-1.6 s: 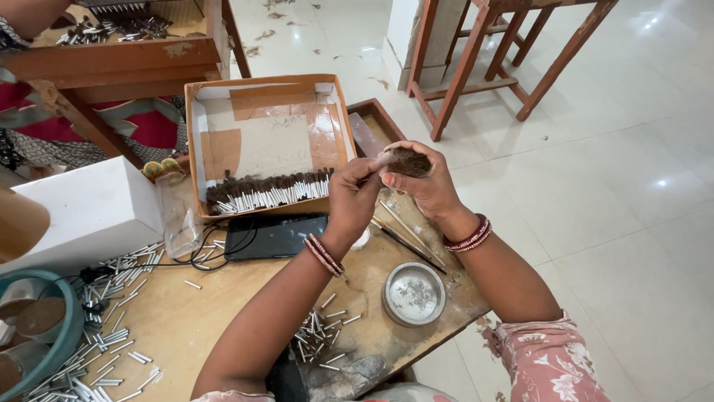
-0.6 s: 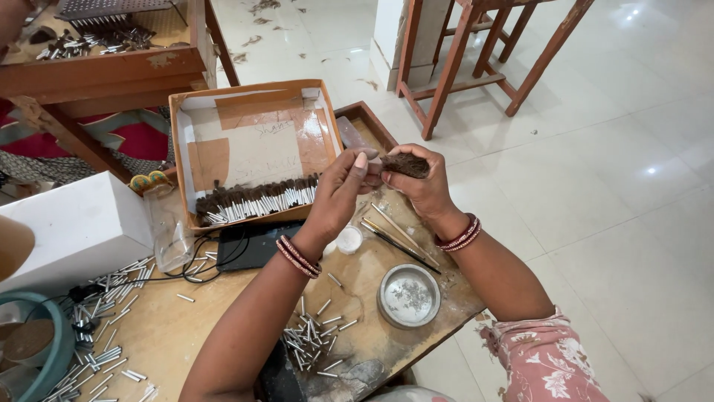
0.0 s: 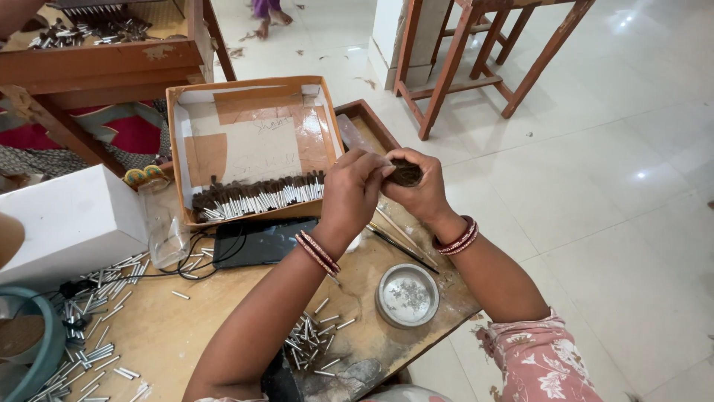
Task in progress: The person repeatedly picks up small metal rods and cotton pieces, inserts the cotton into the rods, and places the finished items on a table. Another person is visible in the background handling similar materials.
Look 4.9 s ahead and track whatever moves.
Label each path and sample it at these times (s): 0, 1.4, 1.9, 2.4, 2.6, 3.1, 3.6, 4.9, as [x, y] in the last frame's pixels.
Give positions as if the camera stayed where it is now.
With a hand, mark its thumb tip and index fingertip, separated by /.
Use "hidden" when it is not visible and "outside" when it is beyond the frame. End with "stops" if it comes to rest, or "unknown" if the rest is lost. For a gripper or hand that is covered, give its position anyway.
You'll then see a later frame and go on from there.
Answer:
round bundle of brown bristles: [404, 173] [362, 136] [368, 140] [369, 141] [369, 141] [370, 141] [376, 141] [368, 132]
left hand: [387, 166]/[384, 162] [337, 125]/[346, 124] [328, 98]/[346, 101] [371, 107]/[338, 106] [357, 108]/[330, 112] [340, 112]/[321, 120] [341, 111]/[357, 115] [325, 107]/[334, 108]
right hand: [381, 181]/[382, 165] [372, 147]/[361, 132] [374, 149]/[355, 134] [365, 134]/[362, 119] [360, 134]/[348, 110] [379, 149]/[341, 112] [390, 169]/[357, 113] [455, 201]/[453, 160]

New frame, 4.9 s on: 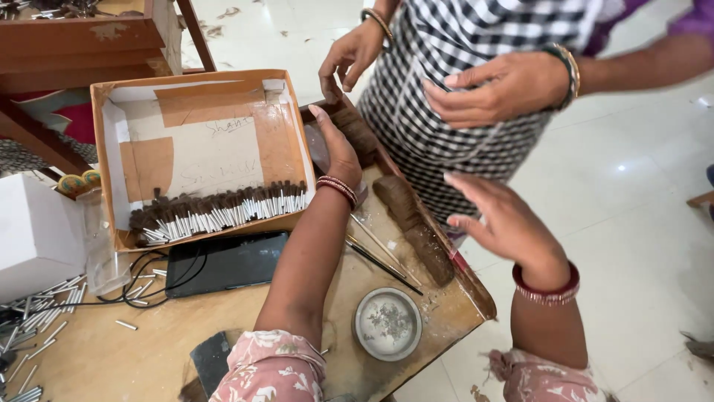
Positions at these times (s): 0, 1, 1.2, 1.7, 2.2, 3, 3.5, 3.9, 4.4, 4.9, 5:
dark rectangular block: [213, 362] [213, 362] [213, 362] [213, 362] outside outside outside outside stops
flat strip of brown bristles: hidden hidden [234, 389] [234, 389] [239, 386] outside outside outside stops
left hand: [313, 108]/[323, 109] [263, 103]/[268, 120] [147, 254]/[155, 286] outside outside outside outside outside outside outside outside
right hand: [450, 220]/[450, 176] [479, 247]/[490, 227] [488, 244]/[500, 225] outside outside outside outside outside outside outside outside

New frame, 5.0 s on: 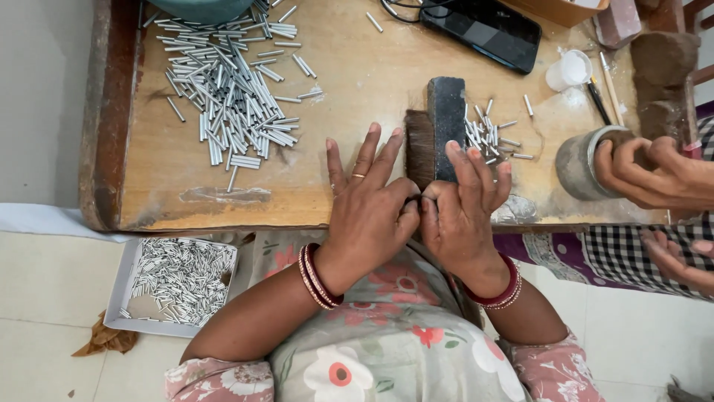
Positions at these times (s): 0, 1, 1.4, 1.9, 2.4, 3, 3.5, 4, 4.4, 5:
small metal tube: hidden hidden hidden hidden hidden [485, 235] [473, 239] [477, 254] [468, 236] hidden
left hand: [412, 206]/[405, 200] [429, 223]/[426, 227] [455, 243]/[447, 245] [339, 123]/[343, 110] [436, 176]/[448, 164] [467, 226]/[473, 224] [462, 238]/[470, 232] [462, 249]/[467, 247] [455, 240]/[458, 227] [440, 213]/[406, 143]
right hand: [432, 197]/[437, 195] [492, 227]/[496, 223] [450, 256]/[456, 229] [503, 243]/[504, 231] [510, 242]/[506, 227] [502, 251]/[505, 237] [474, 267]/[510, 239] [478, 249]/[492, 247] [474, 233]/[482, 231] [446, 219]/[460, 202]

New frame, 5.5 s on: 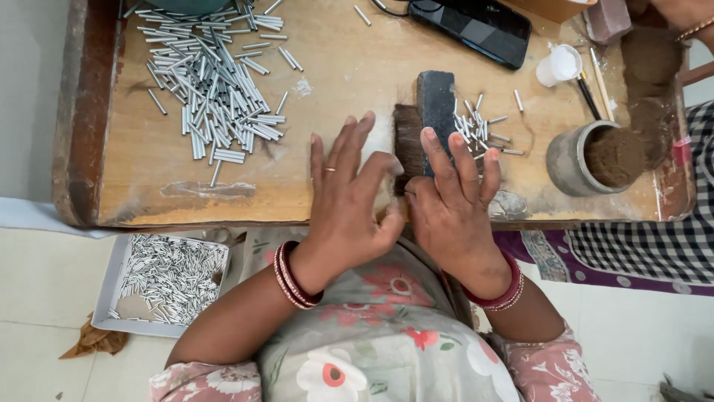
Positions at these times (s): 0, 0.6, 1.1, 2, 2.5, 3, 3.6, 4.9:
small metal tube: hidden hidden hidden hidden hidden [484, 227] [481, 238] [476, 204]
left hand: [391, 203]/[391, 165] [402, 205]/[397, 188] [443, 225]/[435, 227] [434, 237]/[422, 241] [279, 103]/[283, 92] [467, 220]/[469, 218] [461, 226]/[467, 226] [445, 219]/[446, 195]
right hand: [411, 189]/[418, 190] [437, 199]/[443, 196] [457, 224]/[456, 215] [435, 234]/[442, 229] [491, 240]/[492, 232] [503, 250]/[494, 236] [502, 252]/[513, 244] [484, 209]/[495, 204]

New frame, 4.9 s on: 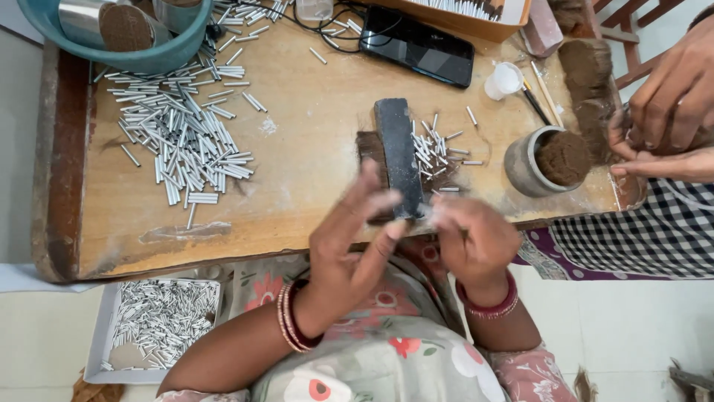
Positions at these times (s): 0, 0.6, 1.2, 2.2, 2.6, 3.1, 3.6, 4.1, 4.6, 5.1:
left hand: [395, 228]/[393, 206] [380, 221]/[349, 156] [368, 219]/[365, 195] [404, 241]/[400, 239] [397, 246]/[393, 248] [386, 230]/[386, 227] [235, 126]/[227, 130] [350, 202]/[367, 189] [415, 227]/[420, 224] [415, 240]/[423, 237]
right hand: [433, 214]/[441, 208] [398, 221]/[410, 207] [383, 204]/[389, 205] [418, 236]/[417, 227] [415, 261]/[413, 223] [414, 241]/[419, 237] [430, 254]/[430, 255] [434, 255]/[434, 247] [457, 249]/[453, 234] [446, 253]/[462, 250]

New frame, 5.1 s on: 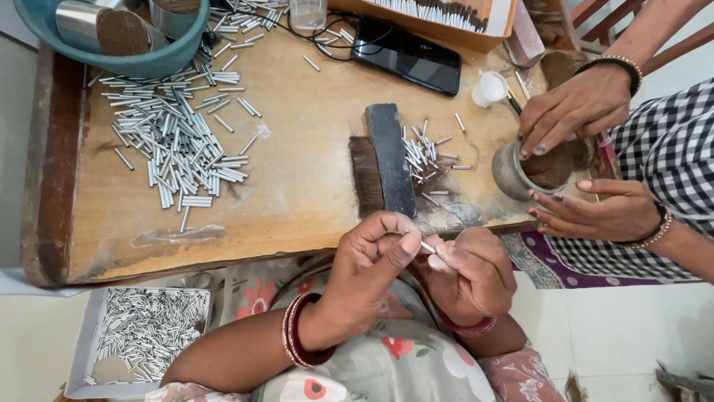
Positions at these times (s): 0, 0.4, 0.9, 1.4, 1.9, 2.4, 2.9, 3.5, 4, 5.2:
left hand: [411, 241]/[418, 238] [404, 245]/[409, 237] [401, 250]/[410, 242] [369, 221]/[346, 149] [338, 211]/[306, 155] [356, 219]/[352, 195] [358, 218]/[350, 201] [383, 238]/[379, 238] [386, 247]/[383, 250] [399, 223]/[405, 222]
right hand: [440, 253]/[456, 251] [428, 253]/[448, 247] [415, 254]/[428, 244] [417, 196]/[430, 170] [379, 218]/[387, 206] [369, 207]/[376, 206] [402, 216]/[410, 210] [416, 235]/[413, 230] [388, 258]/[394, 234] [440, 242]/[439, 230]

